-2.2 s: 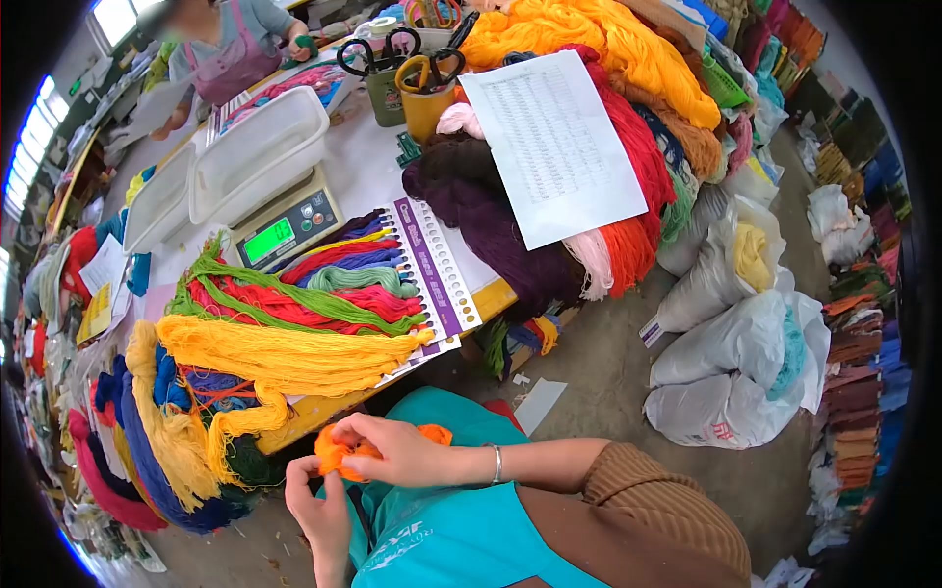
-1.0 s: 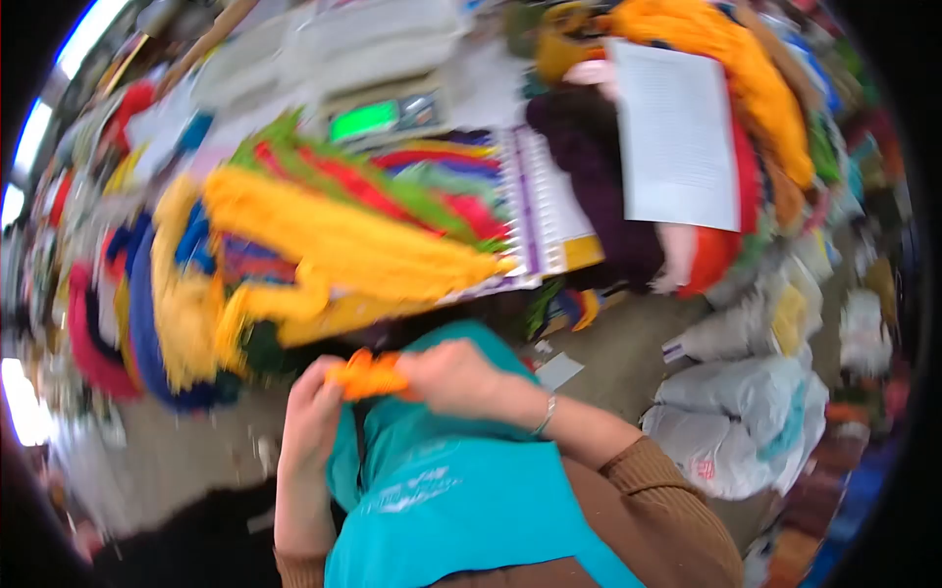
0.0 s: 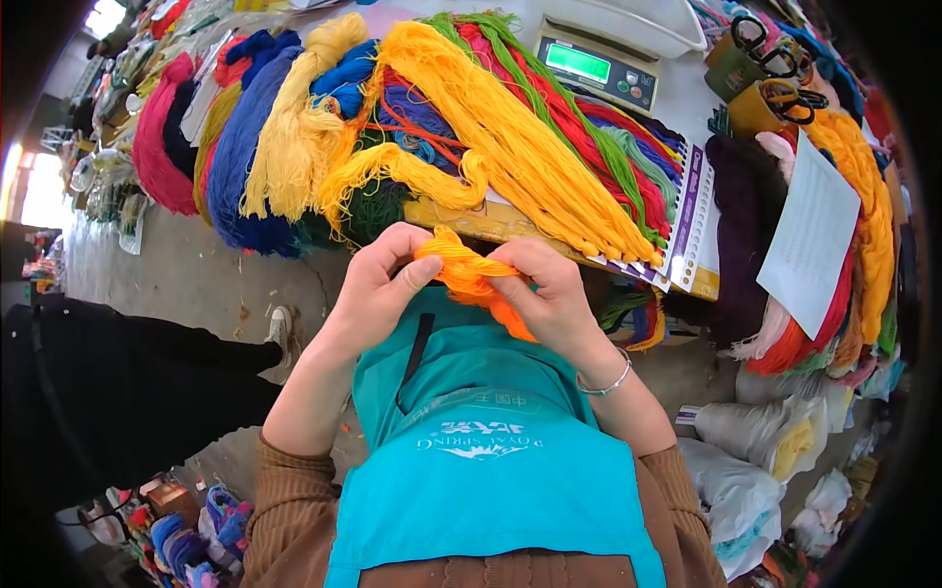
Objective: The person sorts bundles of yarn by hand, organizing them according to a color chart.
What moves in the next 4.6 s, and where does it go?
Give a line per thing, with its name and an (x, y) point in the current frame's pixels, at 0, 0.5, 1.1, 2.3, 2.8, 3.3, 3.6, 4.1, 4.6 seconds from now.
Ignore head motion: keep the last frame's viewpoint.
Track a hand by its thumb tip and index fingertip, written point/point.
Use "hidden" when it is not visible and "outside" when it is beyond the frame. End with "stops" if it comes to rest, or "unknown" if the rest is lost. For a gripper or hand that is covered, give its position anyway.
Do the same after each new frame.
orange yarn skein: (462, 268) (425, 245) (386, 243) (242, 133) (101, 142) (268, 192) (254, 282) (256, 299) (178, 286)
left hand: (435, 258)/(437, 256) (354, 211)/(374, 210) (326, 202)/(338, 209) (209, 195)/(232, 176) (190, 283)/(209, 294) (228, 353)/(231, 346) (298, 340)/(267, 279) (251, 359)/(290, 319) (109, 382)/(177, 325)
right hand: (493, 280)/(491, 262) (467, 253)/(462, 240) (416, 277)/(436, 219) (277, 163)/(297, 174) unknown

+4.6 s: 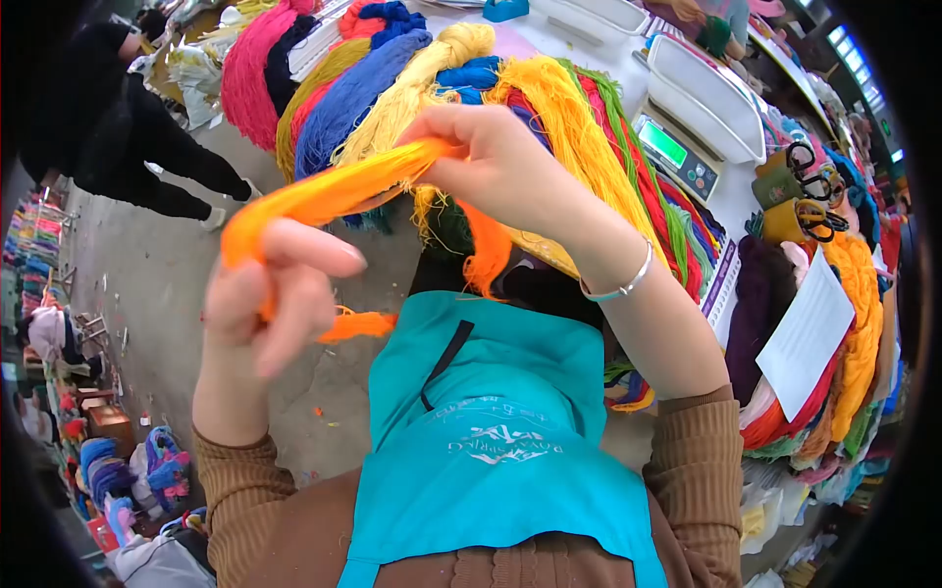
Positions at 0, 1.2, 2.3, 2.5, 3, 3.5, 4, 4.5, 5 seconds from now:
orange yarn skein: (336, 188) (469, 271) (471, 261) stops
left hand: (197, 253)/(336, 225) (478, 240)/(521, 249) (506, 262)/(510, 251) (505, 268)/(509, 258) (506, 270)/(511, 263) (505, 270)/(512, 262) (507, 270)/(512, 261) stops
right hand: (420, 174)/(410, 155) (494, 285)/(490, 283) (526, 281)/(521, 284) (526, 276)/(522, 279) (533, 276)/(529, 276) (532, 275)/(527, 276) (523, 275)/(520, 277) (525, 277)/(520, 278) (534, 275)/(527, 277)

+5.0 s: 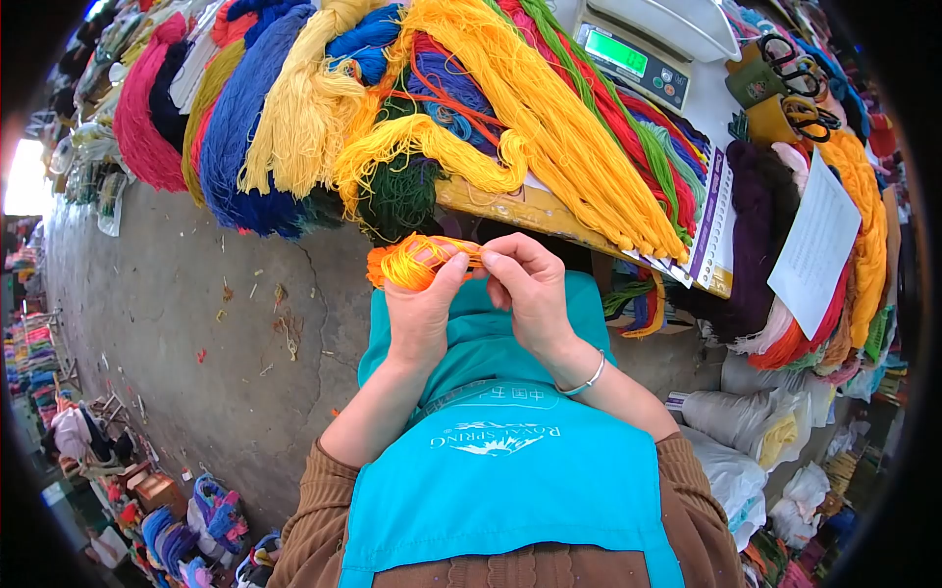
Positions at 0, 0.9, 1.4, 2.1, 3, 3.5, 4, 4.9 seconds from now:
orange yarn skein: (411, 262) (409, 261) (409, 262) (416, 269) (419, 271) (420, 271) (418, 267) (344, 269)
left hand: (463, 258)/(462, 247) (458, 257)/(457, 247) (455, 259)/(453, 247) (429, 243)/(478, 231) (421, 244)/(486, 234) (430, 246)/(491, 235) (447, 260)/(473, 233) (195, 262)/(199, 284)
right hand: (490, 255)/(482, 259) (489, 257)/(484, 258) (489, 255)/(484, 260) (489, 247)/(489, 251) (467, 278)/(460, 267) (461, 281)/(456, 269) (477, 276)/(476, 271) (731, 267)/(727, 292)

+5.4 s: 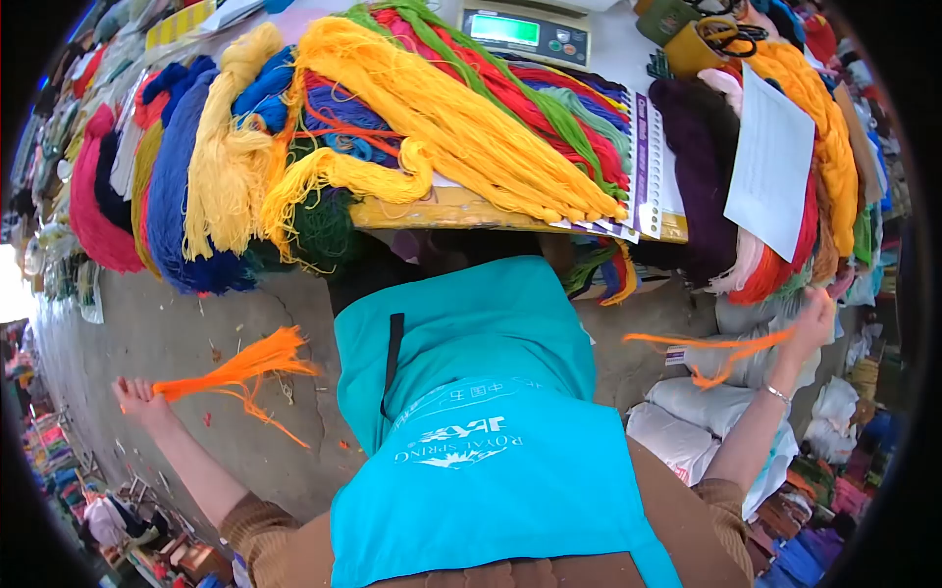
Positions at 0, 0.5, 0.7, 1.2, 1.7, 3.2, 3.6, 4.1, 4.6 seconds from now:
orange yarn skein: (228, 373) (416, 317) (443, 306) (455, 295) (463, 260) (418, 230) (354, 219) (320, 185) (243, 292)
thin bunch of orange yarn strands: (743, 347) (572, 312) (558, 322) (531, 325) (567, 271) hidden hidden hidden hidden
stack of purple and white thread cards with yarn: (626, 162) (626, 162) (626, 162) (626, 162) (632, 150) (510, 67) (409, 122) (371, 96) outside
left hand: (116, 387)/(122, 380) (480, 350)/(488, 315) (518, 330)/(504, 333) (512, 309)/(518, 288) (491, 245)/(515, 243) (566, 237)/(455, 93) (404, 137)/(414, 125) (367, 95)/(388, 84) (228, 206)/(260, 218)
right hand: (820, 294)/(812, 290) (526, 348)/(523, 277) (526, 345)/(514, 286) (536, 334)/(522, 296) (625, 237)/(632, 198) outside (425, 35)/(444, 8) (418, 124)/(389, 91) outside

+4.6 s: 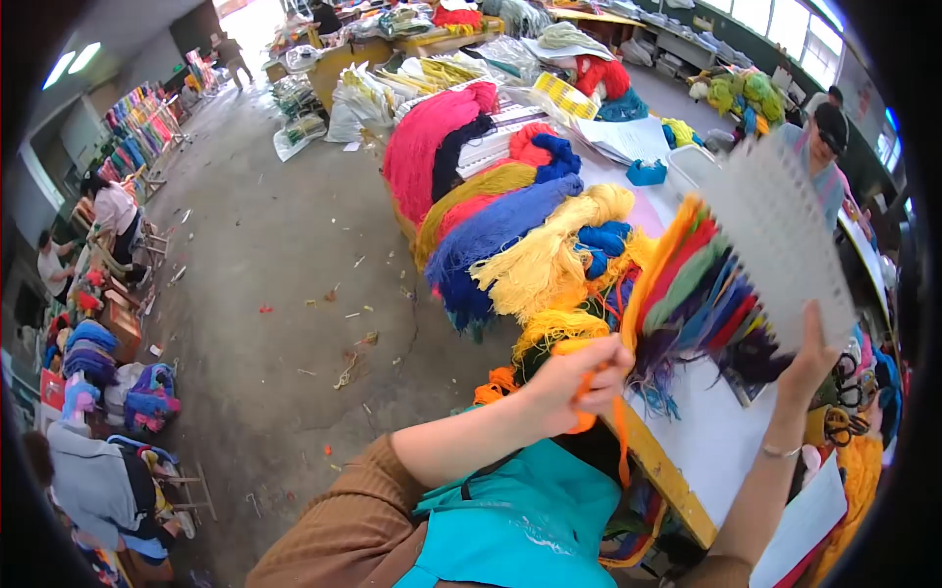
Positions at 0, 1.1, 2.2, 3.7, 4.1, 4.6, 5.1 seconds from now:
orange yarn skein: (567, 375) hidden (577, 383) (608, 426) (612, 416) (631, 395) (580, 383)
stack of purple and white thread cards with yarn: (758, 265) hidden (660, 404) (690, 421) (688, 424) (731, 434) (677, 413)

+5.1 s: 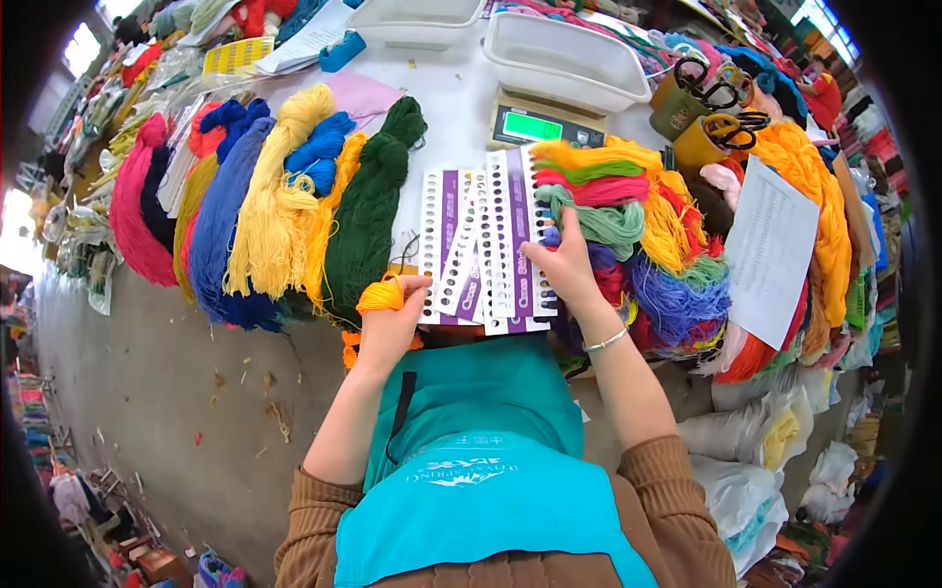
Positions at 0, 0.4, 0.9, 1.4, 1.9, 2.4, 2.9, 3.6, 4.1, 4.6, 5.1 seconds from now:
orange yarn skein: (380, 298) (370, 304) (395, 316) (398, 291) (353, 321) (396, 324) (426, 298) (360, 338) (229, 340) (268, 213) (364, 191)
thin bunch of orange yarn strands: hidden hidden hidden hidden hidden hidden hidden (454, 309) (790, 224) (546, 42) (542, 178)
stack of purple and white thread cards with yarn: (508, 244) (509, 243) (532, 228) (503, 231) (520, 229) (516, 236) (525, 231) (510, 238) stops
left hand: (419, 289)/(424, 282) (417, 288)/(420, 279) (440, 302)/(439, 292) (440, 288)/(441, 281) (383, 296)/(400, 298) (449, 313)/(467, 307) (474, 288)/(491, 286) (402, 324)/(435, 292) (85, 330)/(84, 292) (280, 158)/(306, 150) (428, 160)/(430, 170)
right hand: (529, 246)/(544, 209) (539, 238)/(546, 208) (570, 215)/(583, 180) (534, 225)/(547, 205) (582, 197)/(579, 190) (572, 214)/(580, 217) (596, 207)/(604, 208) (457, 323)/(459, 317) unknown

